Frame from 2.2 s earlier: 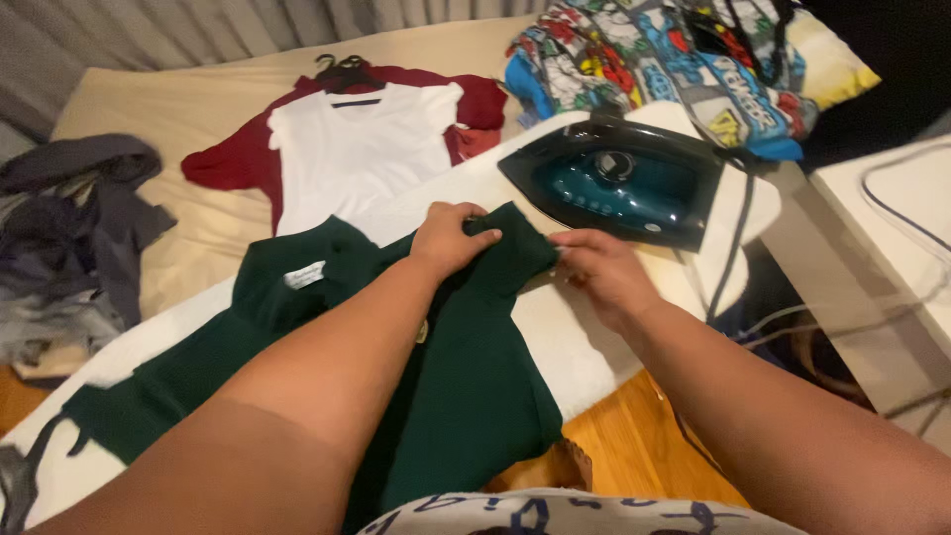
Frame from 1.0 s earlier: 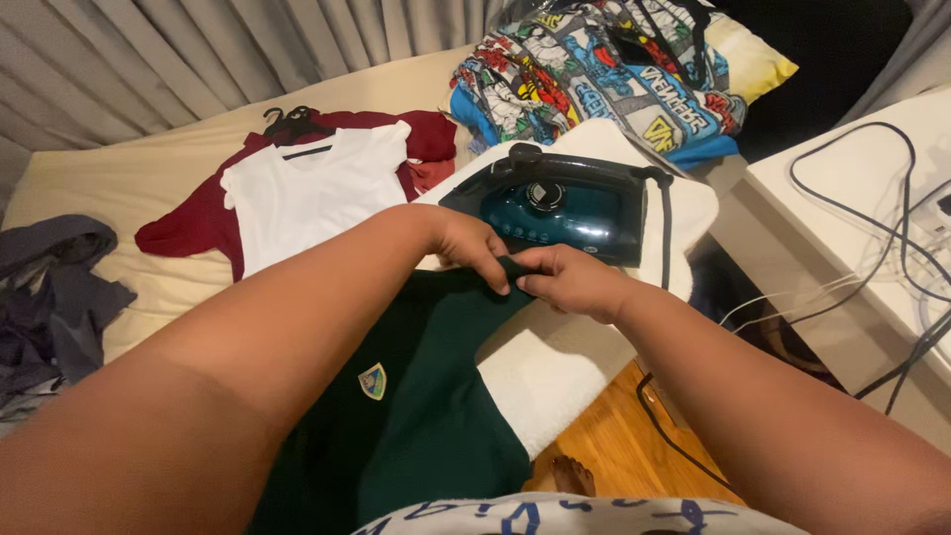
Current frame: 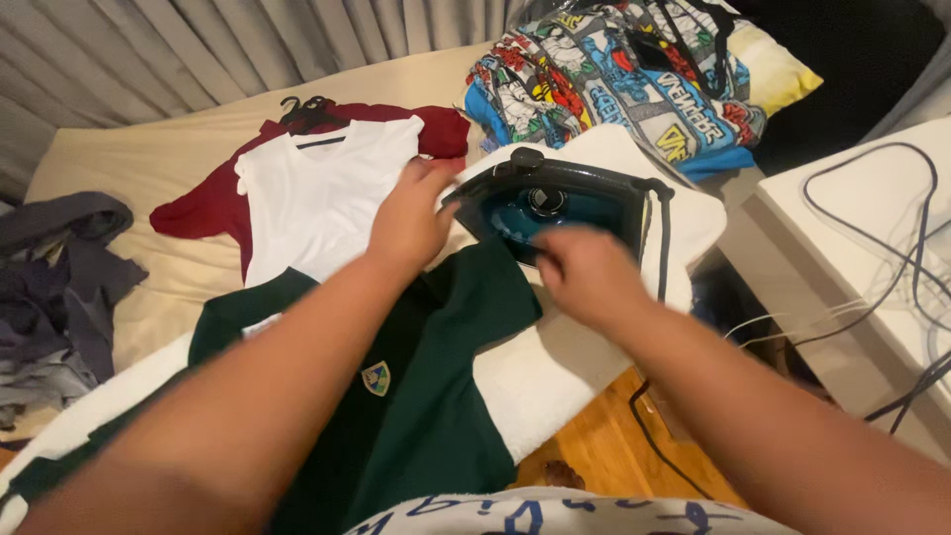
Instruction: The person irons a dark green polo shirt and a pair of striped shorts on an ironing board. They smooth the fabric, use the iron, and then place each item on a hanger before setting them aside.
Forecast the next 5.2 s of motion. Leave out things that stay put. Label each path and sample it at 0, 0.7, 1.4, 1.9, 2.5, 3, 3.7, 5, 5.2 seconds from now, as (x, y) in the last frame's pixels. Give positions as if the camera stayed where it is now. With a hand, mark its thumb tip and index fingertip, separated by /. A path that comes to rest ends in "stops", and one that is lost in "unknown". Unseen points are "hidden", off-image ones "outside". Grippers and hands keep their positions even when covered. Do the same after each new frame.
dark green polo shirt: (339, 413) (339, 413) (349, 404) (354, 405) (338, 416) (339, 412) (336, 434) (327, 409) (325, 405)
teal and black iron: (557, 211) (630, 214) (492, 310) (523, 340) (470, 295) (486, 410) (393, 386) (386, 479) (373, 434)
left hand: (455, 208)/(455, 178) (484, 222)/(473, 210) (396, 258)/(382, 257) (387, 262)/(374, 254) (339, 288)/(328, 270) (331, 280)/(321, 297) (333, 314)/(326, 267) (214, 477)/(168, 453) (215, 503)/(152, 500)
right hand: (543, 261)/(538, 243) (603, 157)/(610, 166) (465, 257)/(491, 251) (499, 305)/(508, 299) (440, 255)/(459, 255) (462, 369)/(484, 369) (364, 311)/(387, 311) (346, 433)/(382, 424) (325, 384)/(355, 374)

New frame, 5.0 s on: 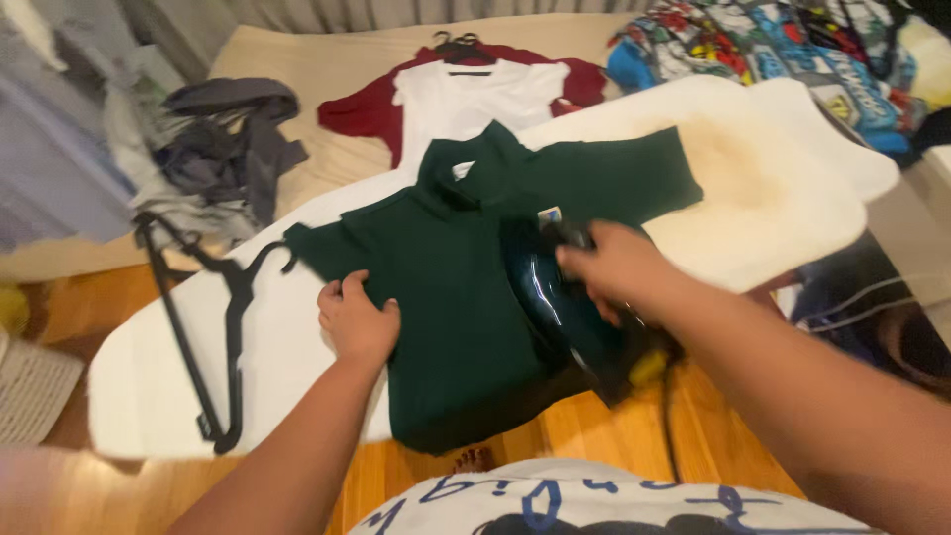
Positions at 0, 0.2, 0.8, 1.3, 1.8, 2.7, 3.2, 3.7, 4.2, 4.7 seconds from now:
dark green polo shirt: (483, 275) (480, 275) (496, 272) (489, 288) (500, 271) (487, 265) (502, 276) (489, 265) stops
teal and black iron: (580, 305) (563, 272) (543, 371) (581, 397) (451, 274) (491, 332) (441, 271) (572, 385) (595, 262) (599, 350)
left hand: (391, 303)/(359, 274) (392, 323)/(339, 310) (379, 337)/(356, 313) (369, 300)/(353, 264) (378, 306)/(344, 259) (371, 295)/(376, 270) (357, 230)/(356, 228) (370, 250)/(368, 242) (479, 272)/(462, 227) (476, 278)/(459, 231)
right hand: (558, 255)/(578, 263) (535, 218)/(552, 222) (502, 354)/(505, 322) (535, 372)/(550, 347) (412, 224)/(429, 228) (464, 282)/(488, 293) (404, 221)/(427, 228) (553, 343)/(580, 334) (583, 194)/(596, 207) (594, 295)/(614, 316)

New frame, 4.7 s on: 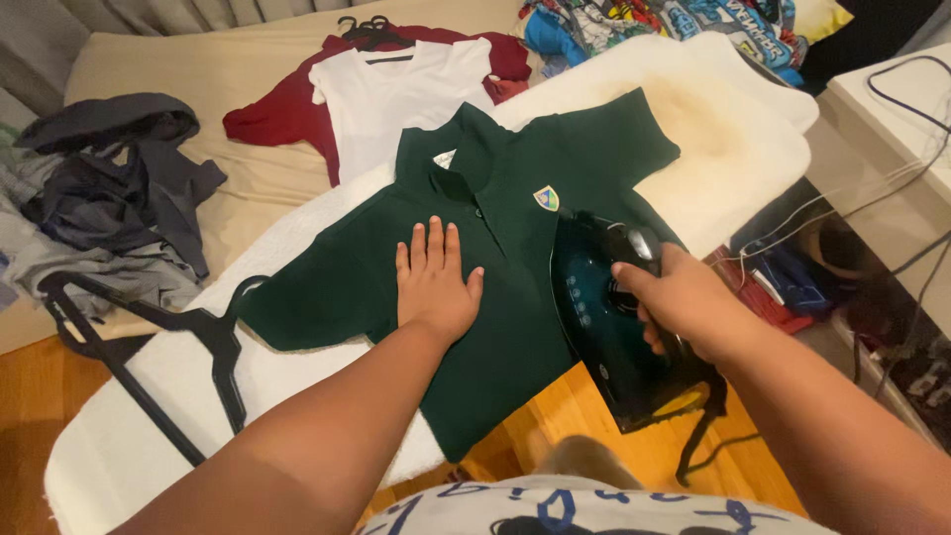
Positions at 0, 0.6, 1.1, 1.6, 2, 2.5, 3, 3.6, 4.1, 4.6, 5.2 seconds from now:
dark green polo shirt: (498, 260) (498, 260) (498, 260) (508, 259) (502, 262) (509, 263) (515, 265) (516, 265) (521, 250) stops
teal and black iron: (627, 320) (591, 148) (773, 119) (733, 88) stops
black plastic hanger: (208, 333) (208, 333) (208, 333) (208, 333) (208, 333) (208, 333) (208, 333) (208, 333) (208, 333) (208, 303) (555, 54)
left hand: (476, 270)/(448, 224) (444, 260)/(427, 237) (618, 175)/(605, 148) (477, 175)/(466, 156) (424, 197)/(391, 204) (393, 202)/(399, 199) (358, 169)/(385, 172) (408, 233)/(383, 204) (310, 273)/(290, 243) (235, 335)/(213, 315) (425, 201)/(416, 188)
right hand: (616, 265)/(638, 282) (554, 110)/(568, 119) (730, 77)/(743, 93) (614, 45)/(603, 28) (438, 162)/(445, 160) (528, 144)/(515, 131) (539, 123)/(525, 138) (521, 140)/(527, 142) (434, 188)/(418, 164) (292, 241)/(210, 194) (554, 68)/(575, 65)

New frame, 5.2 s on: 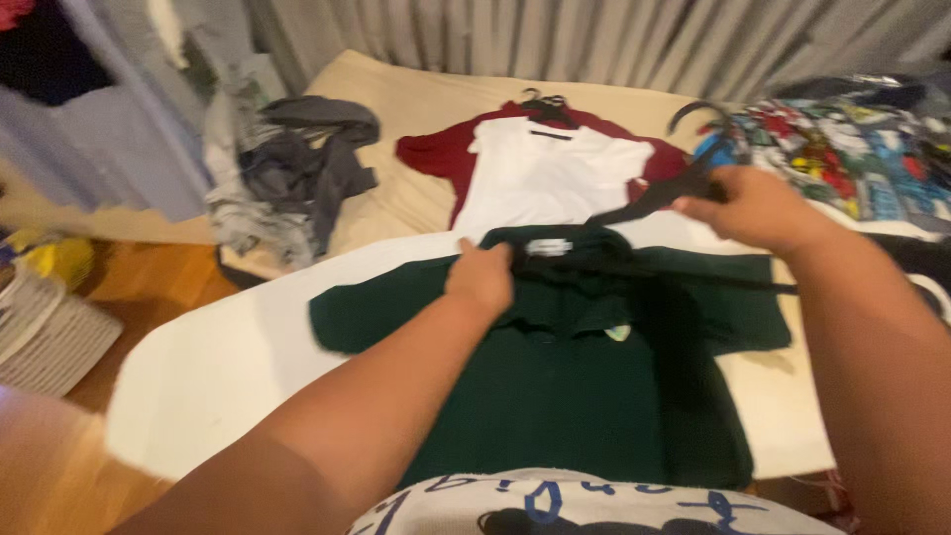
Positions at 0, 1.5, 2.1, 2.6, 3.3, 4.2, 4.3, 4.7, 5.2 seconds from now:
dark green polo shirt: (565, 364) (546, 369) (537, 368) (527, 359) outside outside outside outside (20, 295)
black plastic hanger: (684, 193) (472, 241) (461, 262) (512, 215) (521, 491) outside outside outside outside
left hand: (504, 276)/(503, 261) (455, 226)/(457, 228) (465, 248)/(451, 237) (510, 240)/(487, 196) (289, 516)/(287, 464) outside outside outside outside
right hand: (677, 206)/(703, 209) (639, 303)/(647, 283) (627, 269)/(645, 276) (565, 250)/(582, 230) (632, 503)/(656, 474) outside outside outside (89, 165)/(93, 152)

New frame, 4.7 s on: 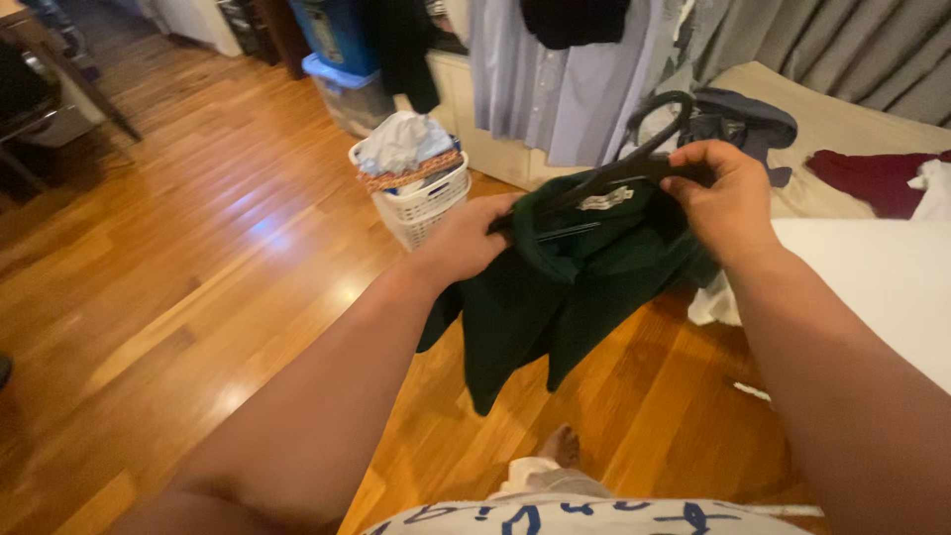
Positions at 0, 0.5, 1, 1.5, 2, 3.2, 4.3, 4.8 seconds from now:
dark green polo shirt: (565, 275) (677, 178) (791, 153) outside outside outside outside outside
black plastic hanger: (624, 168) (749, 80) outside outside outside outside outside outside
left hand: (516, 238)/(533, 204) (631, 114)/(636, 93) (796, 58)/(793, 52) (945, 30)/(948, 24) outside outside (925, 138)/(913, 127) (706, 217)/(709, 211)
right hand: (666, 181)/(673, 164) (783, 94)/(794, 85) (937, 108)/outside (896, 228)/(949, 234) (881, 234)/(941, 242) (933, 349)/outside (899, 321)/(928, 345) (814, 277)/(815, 289)

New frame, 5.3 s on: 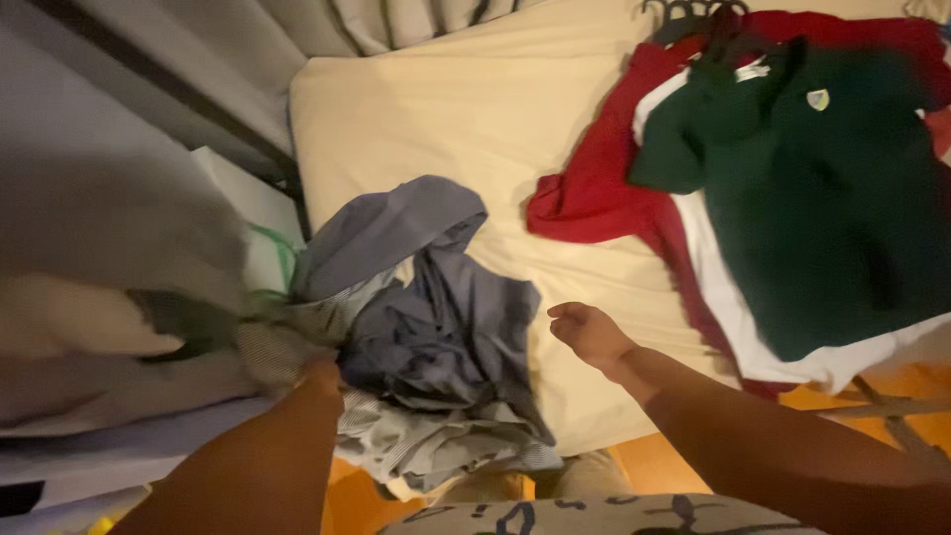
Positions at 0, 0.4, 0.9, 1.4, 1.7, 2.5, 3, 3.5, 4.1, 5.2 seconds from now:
grey striped shorts: (423, 438) (468, 357) (569, 253) (523, 234) (511, 234) (468, 302) (455, 328) outside outside (505, 480)
black plastic hanger: hidden hidden hidden (658, 127) (636, 134) (541, 220) (514, 271) outside outside hidden
red clothespin: hidden hidden hidden (676, 211) (656, 208) (569, 282) (582, 437) outside outside hidden
left hand: (332, 360)/(315, 364) (465, 243)/(473, 233) outside (516, 240)/(502, 243) (490, 288)/(479, 291) (478, 347)/(468, 346) (525, 434)/(516, 424) outside outside (441, 392)/(488, 400)
right hand: (554, 328)/(552, 318) (515, 361)/(512, 320) (668, 268)/(617, 273) (626, 272)/(629, 234) (613, 260)/(614, 229) (532, 342)/(529, 310) (545, 507)/(544, 450) outside outside (640, 379)/(660, 332)

